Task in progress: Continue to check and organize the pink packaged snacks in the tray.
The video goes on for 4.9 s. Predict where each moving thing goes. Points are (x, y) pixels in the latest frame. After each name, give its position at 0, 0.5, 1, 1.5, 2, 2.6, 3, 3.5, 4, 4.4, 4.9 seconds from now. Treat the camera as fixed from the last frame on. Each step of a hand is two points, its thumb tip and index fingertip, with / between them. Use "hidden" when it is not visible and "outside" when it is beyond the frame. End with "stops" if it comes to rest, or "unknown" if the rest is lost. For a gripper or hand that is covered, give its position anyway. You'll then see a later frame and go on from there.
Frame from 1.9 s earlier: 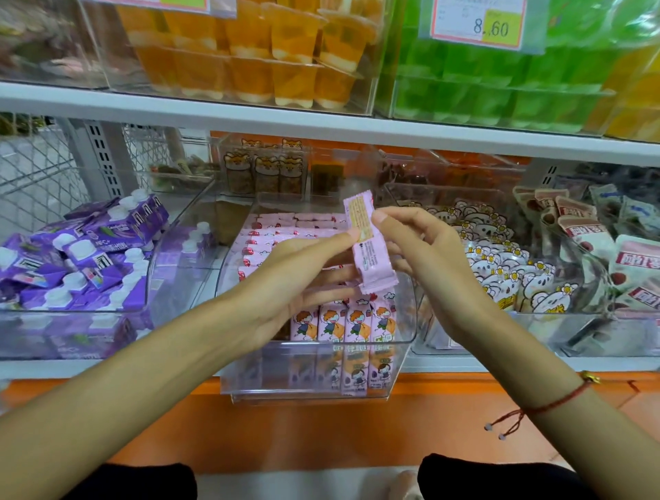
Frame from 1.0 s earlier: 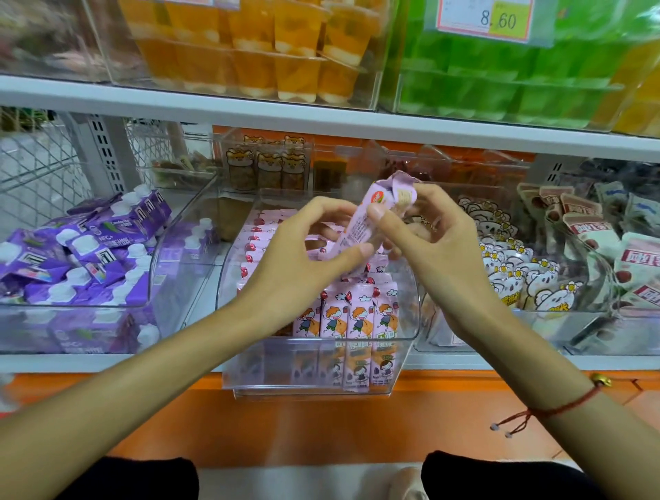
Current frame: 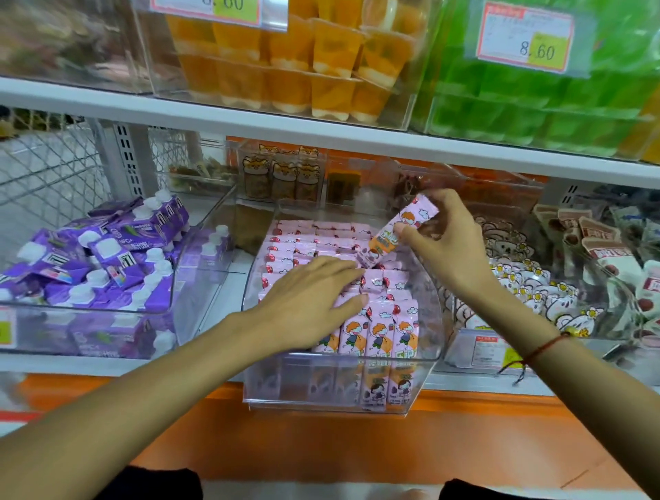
pink cartoon snack packet: (397, 229) (365, 238) (372, 276) hidden hidden hidden hidden hidden hidden hidden hidden
pink cartoon snack packet: hidden hidden hidden hidden (423, 220) (397, 258) (402, 240) (389, 240) (402, 248) (400, 238) (380, 219)
left hand: (368, 295)/(365, 261) (369, 294)/(365, 267) (368, 294)/(368, 270) (368, 298)/(378, 285) (361, 264)/(366, 248) (403, 296)/(385, 257) (390, 278)/(379, 237) (382, 274)/(381, 230) (399, 251)/(401, 247) (397, 259)/(391, 227) (382, 248)/(376, 208)
right hand: (396, 224)/(415, 197) (357, 232)/(357, 206) (358, 257)/(364, 260) (362, 273)/(367, 263) (463, 185)/(463, 196) (437, 217)/(430, 220) (396, 237)/(407, 236) (389, 242)/(395, 216) (415, 217)/(413, 216) (410, 224)/(413, 199) (376, 241)/(405, 196)

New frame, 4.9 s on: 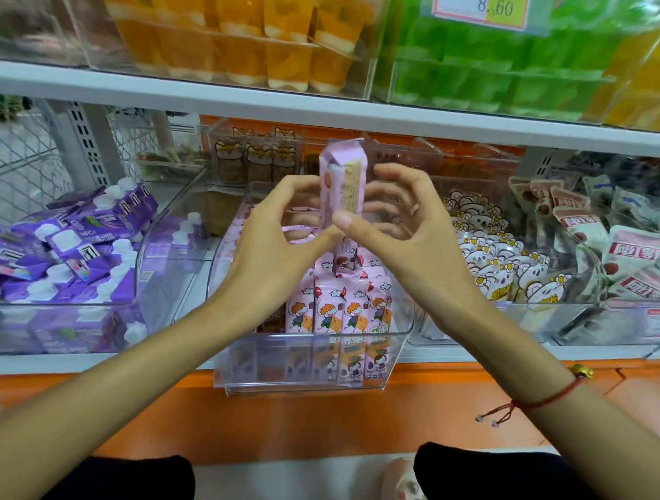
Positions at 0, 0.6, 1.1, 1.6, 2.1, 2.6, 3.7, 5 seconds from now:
pink cartoon snack packet: (343, 194) (341, 221) (349, 218) (341, 237) (343, 267) hidden hidden hidden
pink cartoon snack packet: hidden hidden hidden hidden hidden hidden (363, 221) (345, 213)
left hand: (347, 224)/(338, 183) (348, 226)/(350, 209) (335, 212)/(331, 177) (345, 237)/(351, 198) (351, 268)/(346, 252) (348, 288)/(354, 282) (354, 234)/(334, 207) (347, 250)/(336, 213)
right hand: (339, 216)/(368, 169) (346, 241)/(362, 183) (369, 233)/(357, 207) (399, 248)/(389, 239) (394, 256)/(387, 237) (336, 267)/(341, 256) (409, 176)/(404, 185) (341, 224)/(349, 193)

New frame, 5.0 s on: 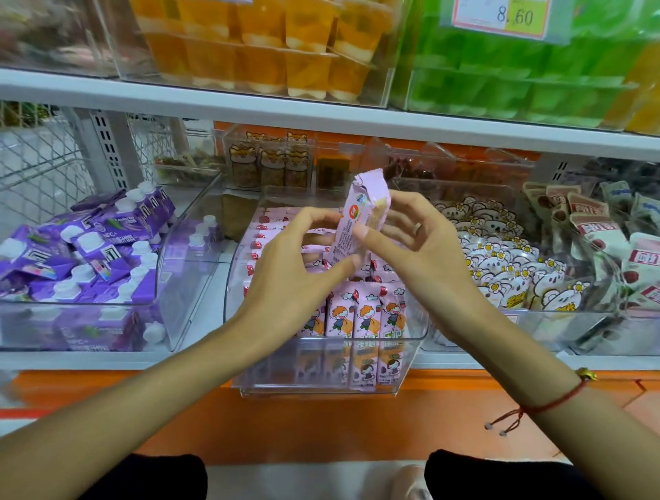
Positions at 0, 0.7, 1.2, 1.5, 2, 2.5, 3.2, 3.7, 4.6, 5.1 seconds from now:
pink cartoon snack packet: (361, 219) (363, 237) (360, 233) (368, 218) (372, 234) (388, 246) (360, 275) hidden hidden hidden
pink cartoon snack packet: (366, 338) (366, 338) (366, 338) (366, 338) (366, 338) (366, 338) (366, 338) (366, 341) (372, 246) (376, 242)
left hand: (363, 255)/(352, 218) (356, 232)/(365, 234) (358, 263)/(358, 219) (372, 254)/(356, 216) (370, 254)/(363, 233) (362, 298)/(355, 268) (361, 300)/(353, 271) (361, 295)/(366, 265) (370, 263)/(367, 238) (383, 271)/(369, 231)
right hand: (357, 230)/(366, 199) (373, 222)/(368, 209) (373, 260)/(372, 223) (356, 237)/(370, 205) (385, 217)/(378, 187) (371, 243)/(401, 221) (356, 259)/(345, 252) (353, 289)/(355, 275) (405, 207)/(399, 212) (373, 224)/(394, 214)

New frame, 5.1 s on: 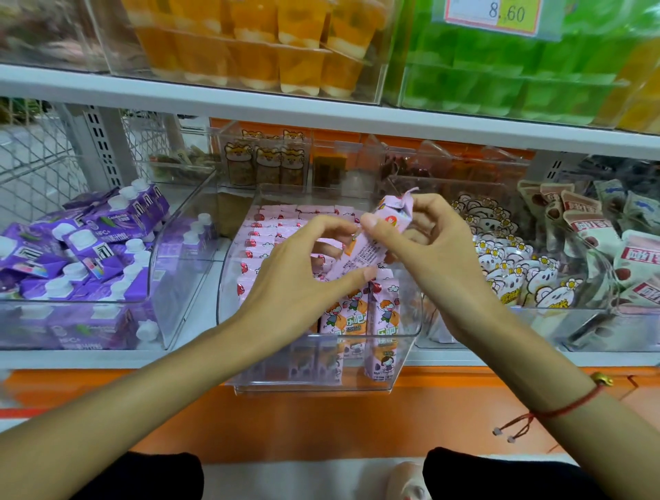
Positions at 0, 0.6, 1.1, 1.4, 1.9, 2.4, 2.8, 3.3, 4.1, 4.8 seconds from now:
pink cartoon snack packet: (369, 239) (375, 225) (372, 221) (369, 226) (384, 225) (367, 292) (356, 335) stops
pink cartoon snack packet: hidden hidden hidden hidden hidden hidden hidden hidden (363, 190) (359, 224)
left hand: (376, 268)/(362, 228) (356, 241)/(365, 225) (361, 247)/(368, 226) (354, 252)/(359, 219) (378, 250)/(387, 234) (370, 315)/(357, 279) (351, 305)/(350, 269) (354, 248)/(357, 247) (358, 163)/(356, 167) (329, 202)/(321, 177)
right hand: (366, 221)/(386, 211) (379, 225)/(370, 199) (377, 223)/(379, 186) (374, 249)/(372, 198) (386, 233)/(388, 196) (359, 281)/(369, 249) (341, 308)/(345, 286) (401, 257)/(388, 241) (404, 255)/(398, 243) (356, 230)/(361, 211)

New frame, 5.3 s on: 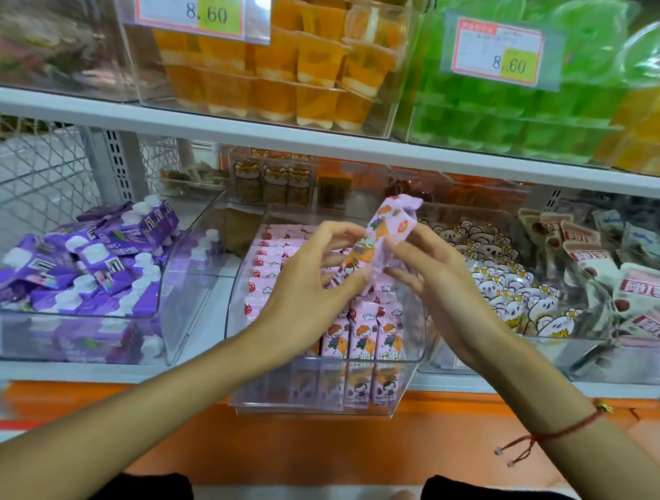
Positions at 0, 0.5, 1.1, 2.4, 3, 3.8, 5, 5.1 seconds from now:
pink cartoon snack packet: (377, 240) (378, 253) (378, 251) (380, 242) (358, 214) (365, 242) hidden hidden
left hand: (374, 267)/(370, 234) (380, 258)/(383, 251) (371, 277)/(377, 241) (369, 256)/(377, 223) (363, 219)/(354, 198) (367, 231)/(361, 233) (324, 216)/(330, 213) (328, 217)/(332, 210)
right hand: (384, 240)/(374, 224) (390, 234)/(389, 221) (384, 267)/(389, 221) (414, 229)/(394, 233) (409, 272)/(398, 253) (404, 281)/(395, 254) (356, 262)/(353, 227) (354, 258)/(351, 223)

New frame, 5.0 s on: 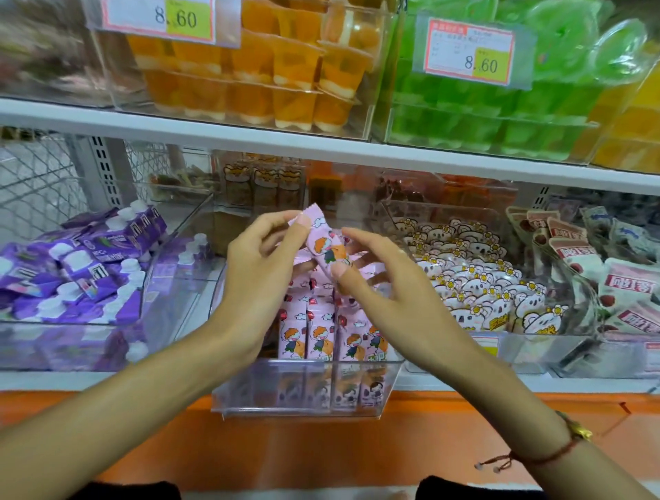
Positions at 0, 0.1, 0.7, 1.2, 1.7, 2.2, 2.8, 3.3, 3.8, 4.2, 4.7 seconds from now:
pink cartoon snack packet: (328, 247) (327, 250) (358, 233) (352, 247) (363, 267) (359, 247) (322, 221) (379, 239) (324, 216) (340, 231) (355, 237)
left hand: (304, 218)/(311, 215) (308, 219)/(313, 212) (356, 271)/(341, 234) (351, 277)/(348, 233) (357, 261)/(371, 271) (341, 269)/(357, 228) (332, 238)/(332, 220) (348, 271)/(348, 228) (326, 223)/(308, 206) (351, 236)/(343, 215) (364, 240)/(354, 227)
right hand: (335, 264)/(335, 229) (335, 259)/(332, 225) (357, 236)/(351, 234) (352, 250)/(364, 236) (368, 238)/(365, 250) (359, 278)/(358, 233) (345, 281)/(354, 220) (412, 224)/(401, 220) (390, 278)/(391, 258) (385, 283)/(383, 267) (386, 284)/(386, 266)

